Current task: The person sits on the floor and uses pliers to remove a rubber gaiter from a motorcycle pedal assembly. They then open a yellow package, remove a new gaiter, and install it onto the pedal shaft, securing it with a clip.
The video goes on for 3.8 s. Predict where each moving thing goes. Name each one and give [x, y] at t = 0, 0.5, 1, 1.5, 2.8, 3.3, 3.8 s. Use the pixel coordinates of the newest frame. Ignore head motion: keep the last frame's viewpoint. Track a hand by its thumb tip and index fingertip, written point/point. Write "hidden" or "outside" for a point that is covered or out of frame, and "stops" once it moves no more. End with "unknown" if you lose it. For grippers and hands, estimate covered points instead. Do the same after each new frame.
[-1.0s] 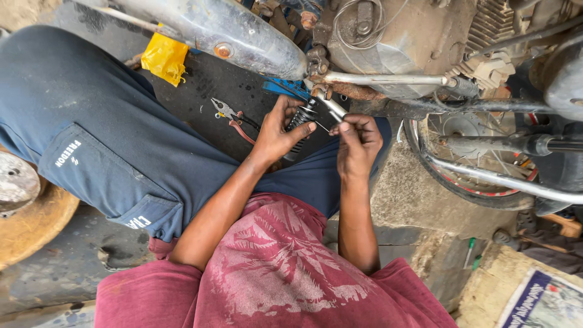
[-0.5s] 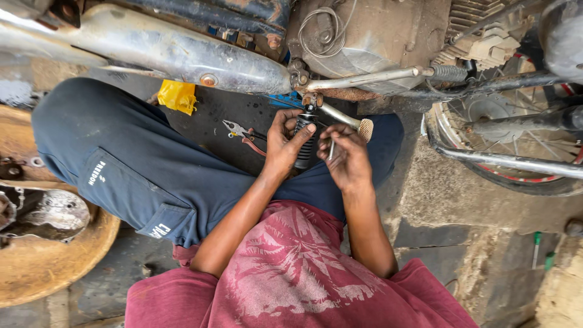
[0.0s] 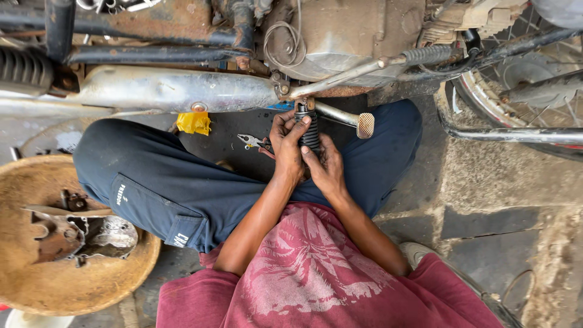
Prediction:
black ribbed rubber footpeg: [308, 130] [298, 135] [288, 135] [280, 139] [287, 144] [289, 151] [287, 159]
left hand: [305, 120]/[297, 113] [293, 121]/[289, 115] [298, 140]/[299, 130] [288, 142]/[291, 132] [297, 152]/[298, 140] [299, 158]/[300, 143] [296, 162]/[302, 147]
right hand: [304, 149]/[309, 135] [293, 151]/[302, 136] [285, 156]/[294, 134] [280, 174]/[288, 140] [287, 177]/[297, 152] [288, 179]/[302, 150] [286, 186]/[302, 156]

